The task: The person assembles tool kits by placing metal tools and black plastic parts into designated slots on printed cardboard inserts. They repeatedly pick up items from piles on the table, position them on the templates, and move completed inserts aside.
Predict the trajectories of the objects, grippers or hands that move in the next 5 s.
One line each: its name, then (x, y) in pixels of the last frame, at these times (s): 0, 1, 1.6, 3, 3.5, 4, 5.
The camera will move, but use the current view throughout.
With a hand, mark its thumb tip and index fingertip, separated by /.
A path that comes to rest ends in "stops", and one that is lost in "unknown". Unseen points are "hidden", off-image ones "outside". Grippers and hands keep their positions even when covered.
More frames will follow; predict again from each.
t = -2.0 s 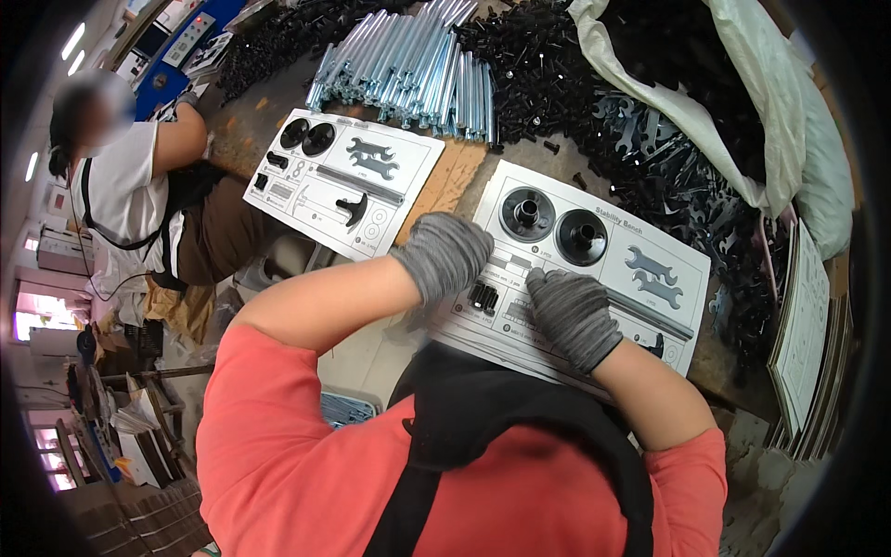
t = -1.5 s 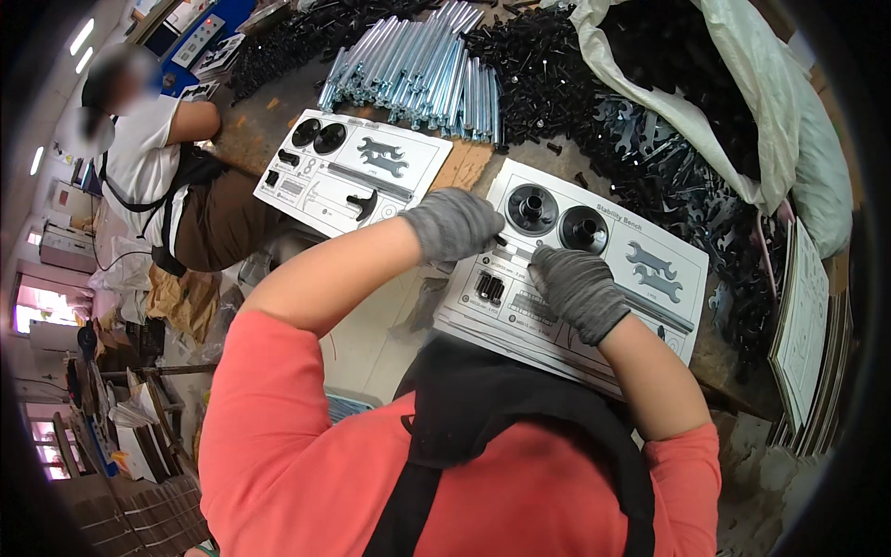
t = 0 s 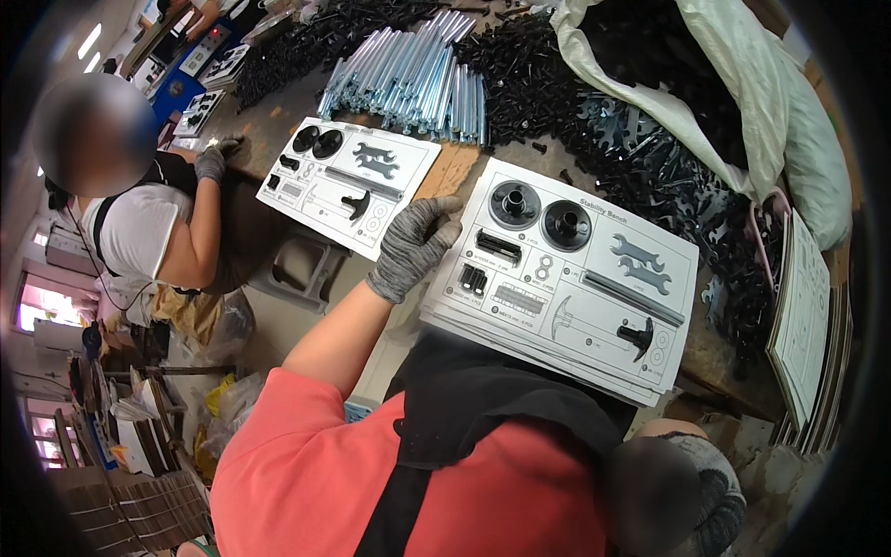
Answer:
printed cardboard insert: (564, 276) (564, 276) (564, 276) (564, 276) (564, 276) (574, 274) (440, 239)
long black bolts: (498, 246) (498, 246) (498, 246) (498, 246) (498, 246) (498, 246) (361, 207)
left hand: (457, 230)/(455, 205) (601, 259)/(623, 247) (538, 446)/(562, 430) (609, 384)/(611, 367) (564, 141)/(562, 119) (437, 319)/(434, 264) (348, 261)/(370, 239)
right hand: outside (597, 335)/(596, 310) (567, 367)/(563, 337) (578, 367)/(566, 342) (666, 290)/(669, 272) (678, 356)/(684, 329) (577, 318)/(567, 279)

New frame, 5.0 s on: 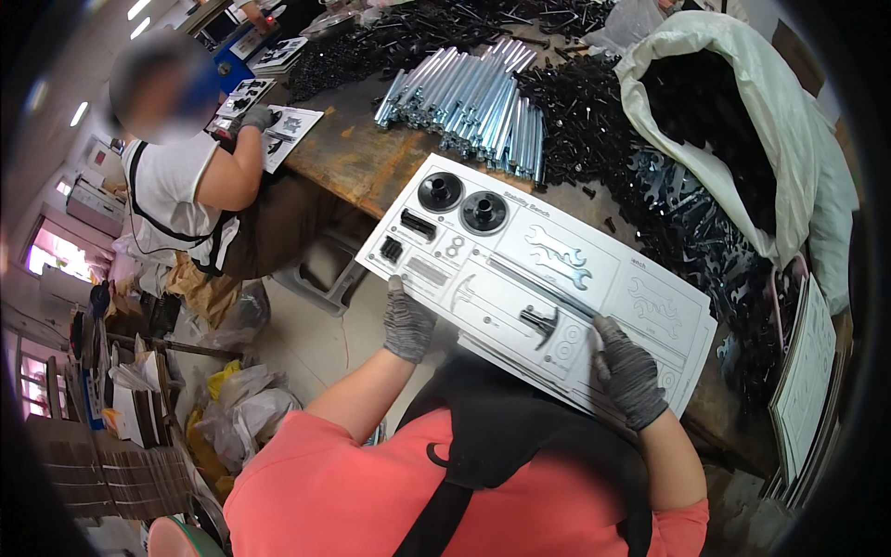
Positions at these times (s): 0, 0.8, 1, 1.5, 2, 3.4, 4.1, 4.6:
printed cardboard insert: (490, 267) (390, 214) (380, 206) (383, 187) stops
printed cardboard insert: (647, 317) (647, 317) (647, 317) (647, 317) (605, 319) stops
flat steel wrench: hidden hidden hidden hidden hidden hidden (700, 218) (686, 207)
long black bolts: (418, 224) (325, 185) (320, 182) (326, 171) stops
left hand: (392, 273)/(415, 255) (325, 228)/(335, 217) (322, 219)/(332, 211) (309, 223)/(305, 219) (520, 259)/(515, 226) (692, 238)/(684, 226) (688, 224)/(682, 215) (654, 227)/(664, 217)
right hand: (603, 359)/(600, 321) (616, 344)/(614, 304) (640, 350)/(642, 312) (677, 371)/(684, 340) (676, 379)/(693, 357) (653, 350)/(666, 330) (657, 353)/(662, 339) (670, 332)/(676, 314)

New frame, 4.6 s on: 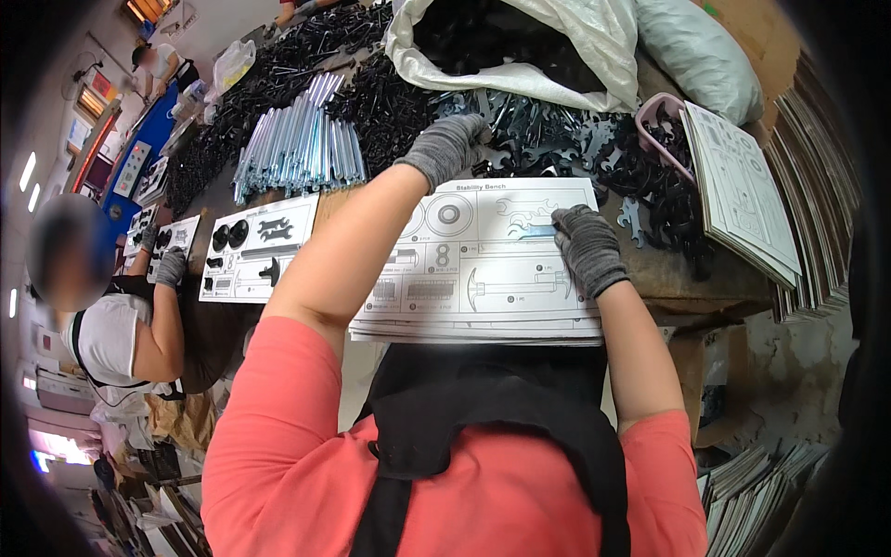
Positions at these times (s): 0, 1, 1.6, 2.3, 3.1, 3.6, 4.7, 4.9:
flat steel wrench: (483, 118) (529, 206) stops
shiny metal rods: hidden hidden hidden (294, 137) (537, 229) (537, 244) stops
black T-handle knob: hidden hidden hidden hidden (625, 183) (602, 209) (556, 279) (557, 279)
left hand: (479, 155)/(485, 142) (502, 224)/(516, 206) (485, 202)/(487, 176) (323, 145)/(299, 140) (486, 255)/(483, 234) (480, 257)/(486, 238) (442, 200)/(436, 171) (438, 213)/(427, 186)
right hand: (560, 235)/(557, 217) (565, 232)/(565, 209) (578, 242)/(575, 215) (596, 253)/(592, 231) (621, 185)/(626, 172) (608, 212)/(611, 198) (555, 288)/(559, 270) (590, 244)/(594, 220)

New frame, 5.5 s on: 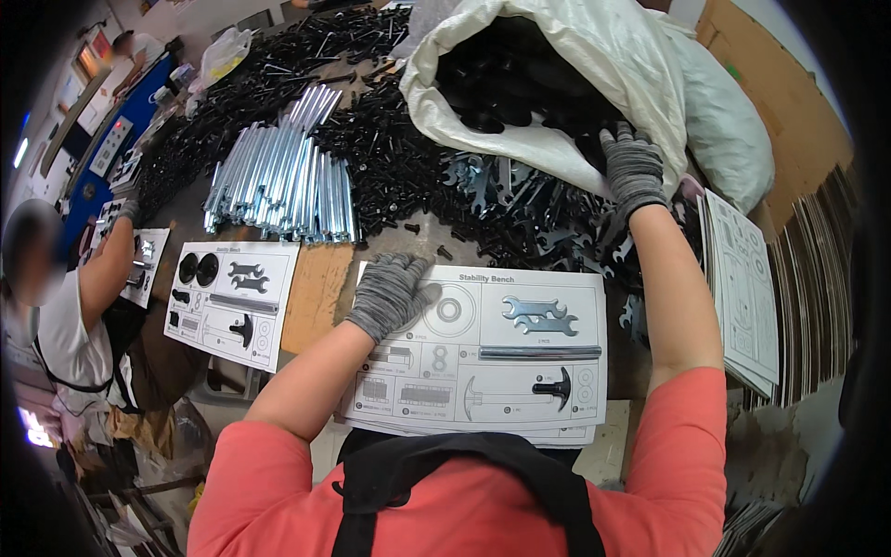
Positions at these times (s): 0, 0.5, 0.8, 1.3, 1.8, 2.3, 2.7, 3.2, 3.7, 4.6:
round black plastic foot: hidden hidden hidden (534, 169) (425, 301) (392, 304) stops
round black plastic foot: hidden hidden hidden (545, 166) (458, 280) (458, 299) (451, 310) stops
long black bolts: hidden hidden hidden hidden hidden hidden hidden hidden (393, 143) (365, 317)
left hand: (436, 290)/(425, 261) (439, 288)/(429, 259) (443, 285)/(432, 259) (445, 271)/(434, 226) (413, 291)/(417, 273) (394, 310)/(394, 280) (399, 289)/(391, 251) (396, 157)/(403, 133) (394, 149)/(398, 142) (368, 335)/(370, 320)
right hand: (614, 152)/(609, 135) (615, 140)/(620, 139) (621, 127)/(623, 121) (566, 167)/(557, 163) (474, 276)/(468, 279) (462, 300)/(459, 276) (465, 327)/(463, 302) (448, 413)/(442, 401) (444, 413)/(438, 400) (436, 361)/(436, 348)

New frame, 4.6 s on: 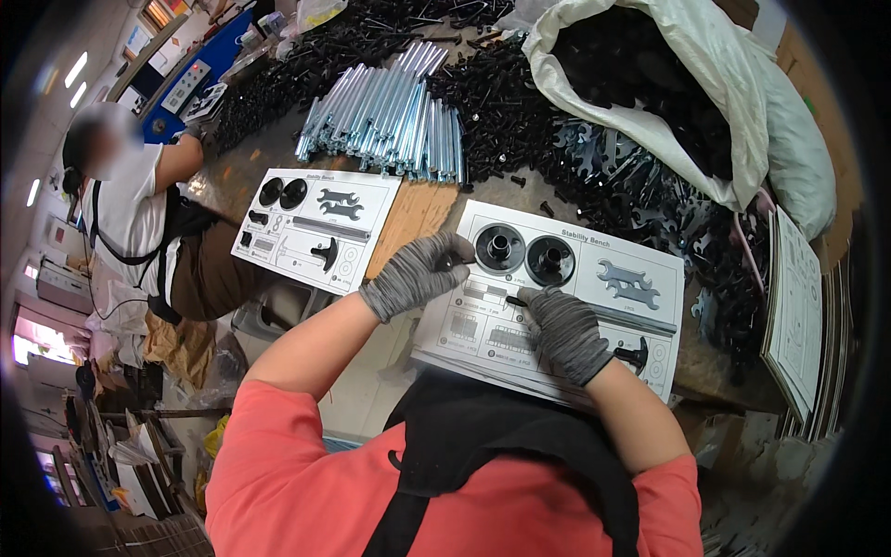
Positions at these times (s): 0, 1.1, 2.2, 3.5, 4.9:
long black bolts: (457, 260) (481, 289) stops
short black bolts: hidden hidden hidden (508, 172) (463, 321)
left hand: (466, 271)/(469, 258) (455, 278)/(446, 281) (471, 293)/(474, 278) (496, 173)/(498, 164) (456, 318)/(466, 299)
right hand: (524, 312)/(525, 300) (516, 310)/(522, 300) (499, 311)/(505, 287) (523, 186)/(522, 183) (483, 345)/(478, 331)

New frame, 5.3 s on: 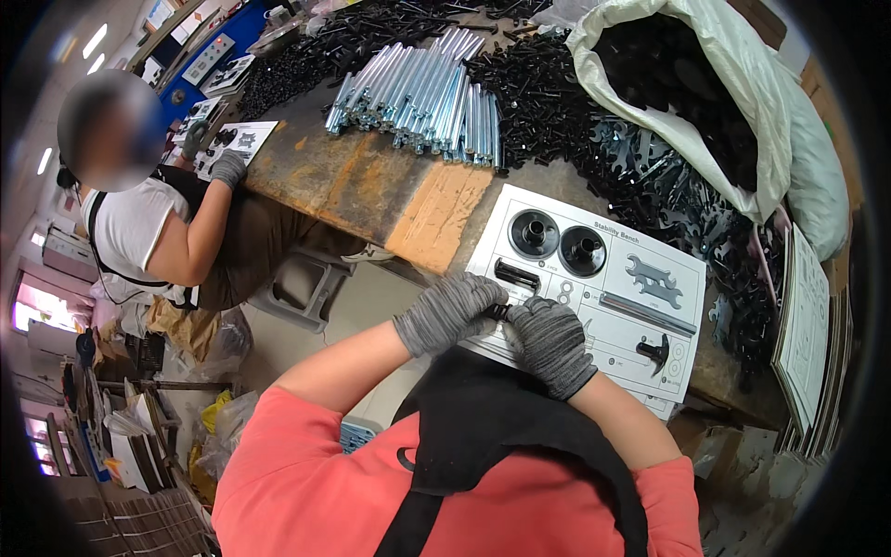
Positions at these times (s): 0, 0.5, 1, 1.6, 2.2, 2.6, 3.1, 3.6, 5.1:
printed cardboard insert: (582, 292) (582, 292) (581, 295) (577, 292) (537, 285) (456, 253) (410, 233) (372, 217) (321, 188)
flat steel wrench: (657, 290) (657, 290) (657, 290) (653, 290) (606, 278) (521, 243) (461, 219) (407, 202) hidden
flat steel wrench: (650, 274) (650, 274) (650, 274) (653, 274) (600, 264) (509, 227) (451, 202) (400, 188) hidden
shiny metal rods: (647, 313) (647, 313) (647, 313) (645, 314) (595, 300) (506, 266) (449, 239) (396, 221) (336, 195)
black T-handle knob: (656, 352) (656, 352) (656, 352) (653, 352) (598, 342) (505, 306) (441, 273) (384, 249) hidden
round black plastic foot: (533, 234) (533, 234) (533, 234) (531, 233) (472, 216) (389, 190) (350, 176) (319, 170) (304, 156)
round black plastic foot: (582, 251) (582, 251) (582, 251) (580, 249) (523, 233) (433, 201) (387, 185) (347, 177) (324, 161)
long black bolts: (517, 276) (517, 276) (517, 276) (514, 276) (452, 256) (367, 226) (329, 205) (301, 195) (286, 180)
short black bolts: (498, 311) (496, 310) (492, 307) (492, 308) (431, 284) (348, 251) (313, 229) (284, 216) (272, 199)
left hand: (490, 325)/(501, 301) (495, 328)/(502, 296) (469, 319)/(467, 278) (462, 314)/(458, 279) (394, 271)/(402, 258) (348, 270)/(373, 251) (342, 256)/(360, 240) (304, 236)/(315, 226) (444, 109)/(430, 106)
right hand: (507, 330)/(517, 322) (517, 335)/(518, 318) (693, 343)/(697, 324) (689, 352)/(694, 327) (657, 356)/(657, 322) (581, 331)/(575, 293) (534, 308)/(522, 268) (612, 305)/(606, 269) (667, 385)/(675, 364)

